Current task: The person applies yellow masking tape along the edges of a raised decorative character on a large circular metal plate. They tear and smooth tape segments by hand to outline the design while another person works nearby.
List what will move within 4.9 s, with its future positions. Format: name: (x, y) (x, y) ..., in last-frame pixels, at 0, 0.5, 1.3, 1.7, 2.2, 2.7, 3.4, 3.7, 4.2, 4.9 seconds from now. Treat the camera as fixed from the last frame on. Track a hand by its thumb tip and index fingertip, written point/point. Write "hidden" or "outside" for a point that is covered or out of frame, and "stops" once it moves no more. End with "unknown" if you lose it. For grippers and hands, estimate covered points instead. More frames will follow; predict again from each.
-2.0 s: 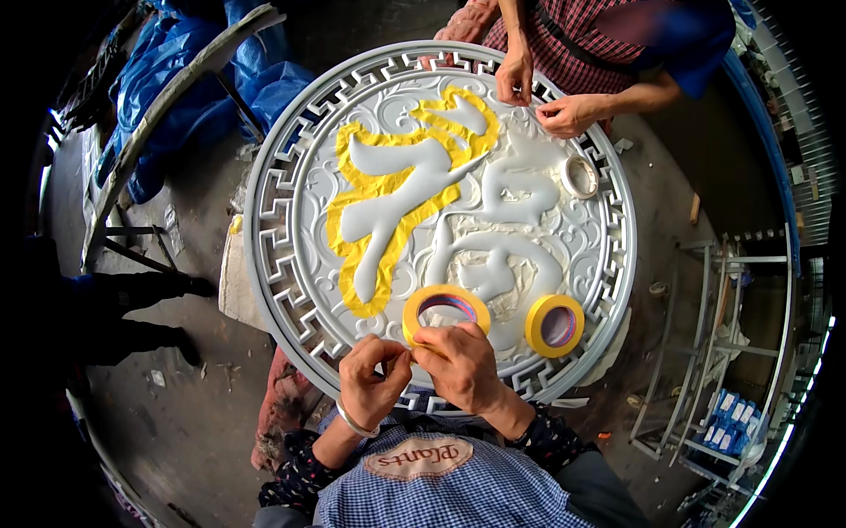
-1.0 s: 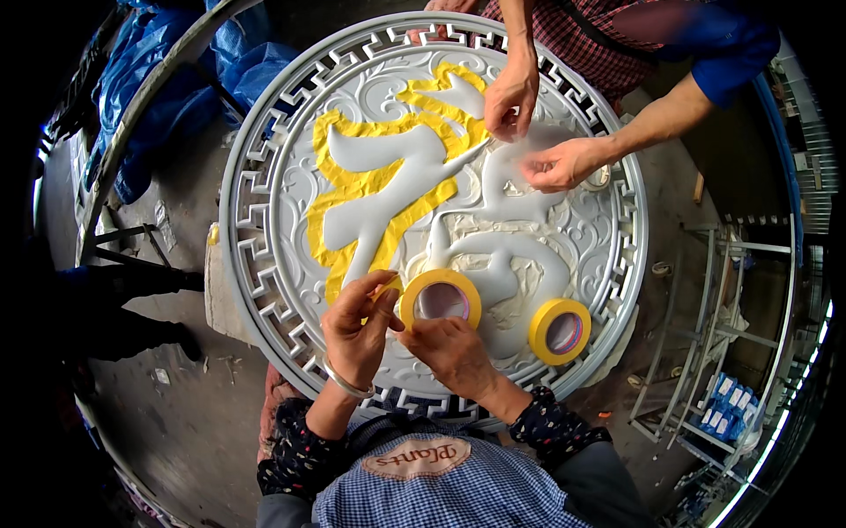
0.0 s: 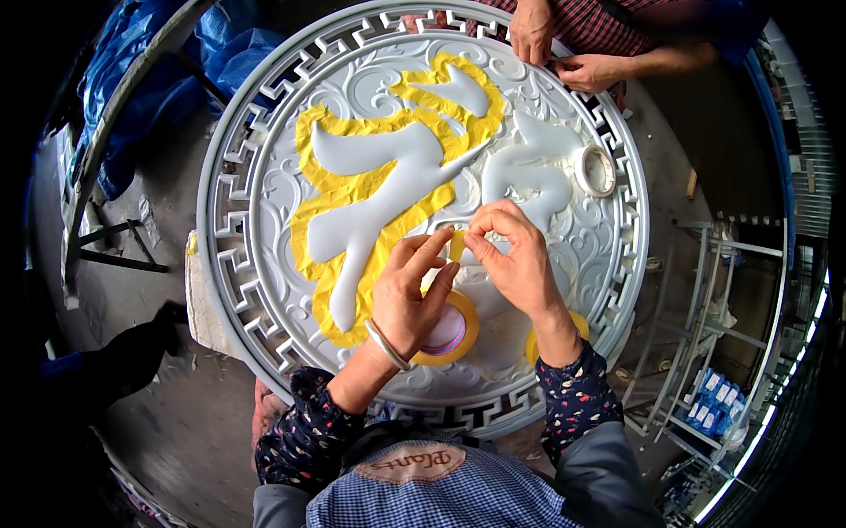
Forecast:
yellow masking tape roll: (440, 327) (440, 327) (440, 327) (440, 327) (440, 327) (440, 327) (440, 327) (440, 327) (435, 323) (436, 362)
short piece of yellow tape: (457, 244) (476, 184) (463, 180) (461, 180) (461, 179) (461, 180) (459, 181) (465, 177) (461, 179) hidden
left hand: (452, 271)/(441, 225) (419, 240)/(429, 216) (431, 226)/(455, 189) (431, 225)/(451, 188) (433, 226)/(450, 188) (433, 222)/(453, 188) (432, 222)/(449, 188) (434, 222)/(453, 188) (379, 329)/(382, 300) (392, 400)/(389, 385)
right hand: (469, 236)/(480, 235) (482, 185)/(491, 187) (471, 188)/(479, 191) (470, 185)/(478, 188) (468, 183)/(479, 188) (473, 181)/(492, 171) (469, 171)/(487, 164) (480, 169)/(495, 157) (427, 366)/(429, 343) (418, 408)/(424, 393)

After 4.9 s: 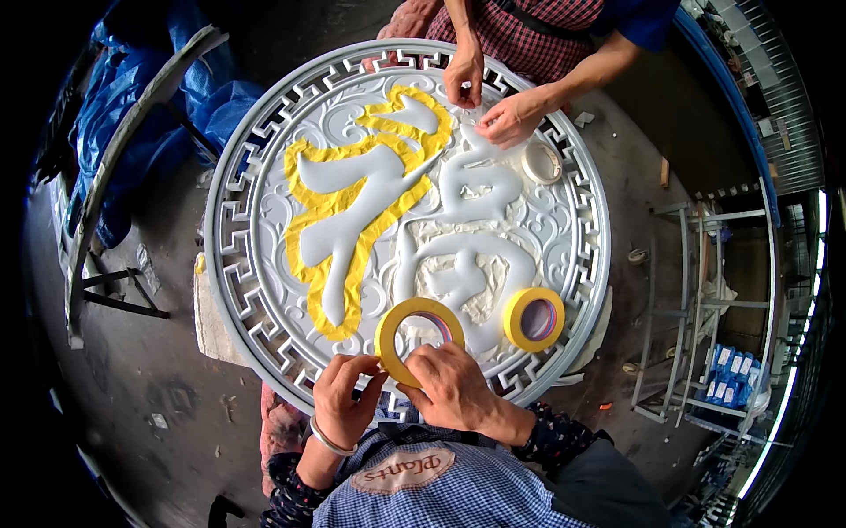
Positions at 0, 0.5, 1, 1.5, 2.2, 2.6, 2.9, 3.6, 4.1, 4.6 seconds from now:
yellow masking tape roll: (419, 341) (427, 347) (432, 352) (441, 316) (427, 319) stops
short piece of yellow tape: hidden (389, 385) (396, 385) (323, 333) (403, 334) (378, 322) (383, 328) (365, 325) stops
left hand: (382, 378)/(376, 359) (383, 390)/(371, 369) (387, 387)/(388, 381) (326, 342)/(323, 333) (404, 348)/(404, 321) (377, 335)/(376, 312) (382, 339)/(383, 321) (365, 336)/(365, 319) stops
right hand: (408, 387)/(410, 367) (407, 387)/(403, 375) (410, 384)/(404, 374) (420, 358)/(402, 342) (408, 333)/(411, 324) (488, 250)/(479, 226) (502, 218)/(490, 189) (508, 219)/(485, 189) (507, 218)/(490, 188) (504, 221)/(483, 191)

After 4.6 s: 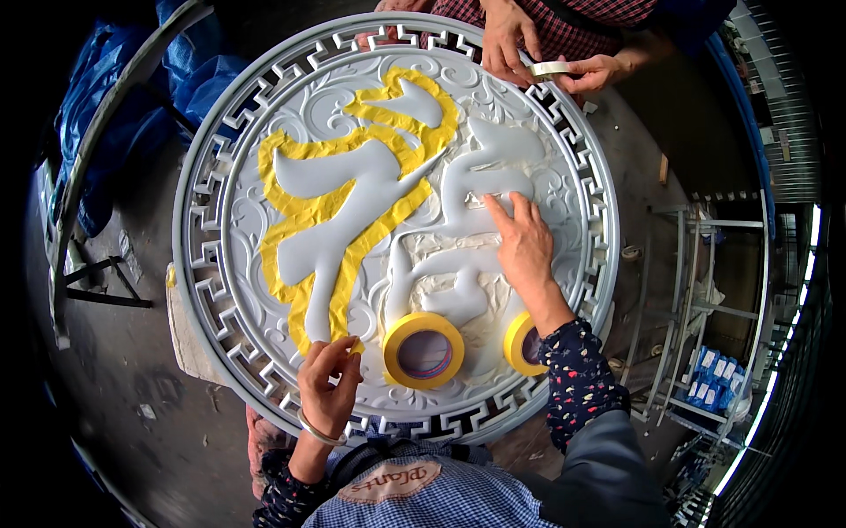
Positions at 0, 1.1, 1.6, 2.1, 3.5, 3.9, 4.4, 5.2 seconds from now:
short piece of yellow tape: (357, 347) (351, 350) (345, 350) (352, 346) (386, 365) (400, 359) (454, 285) (434, 179)
left hand: (355, 359)/(353, 342) (350, 361)/(350, 346) (347, 360)/(345, 345) (353, 358)/(349, 341) (389, 386)/(383, 355) (401, 382)/(399, 353) (354, 332)/(335, 284) (413, 232)/(422, 195)
right hand: (511, 231)/(489, 197) (507, 225)/(485, 195) (508, 228)/(491, 193) (504, 228)/(487, 196) (387, 371)/(392, 370) (404, 364)/(411, 362) (456, 288)/(459, 291) (439, 183)/(448, 186)

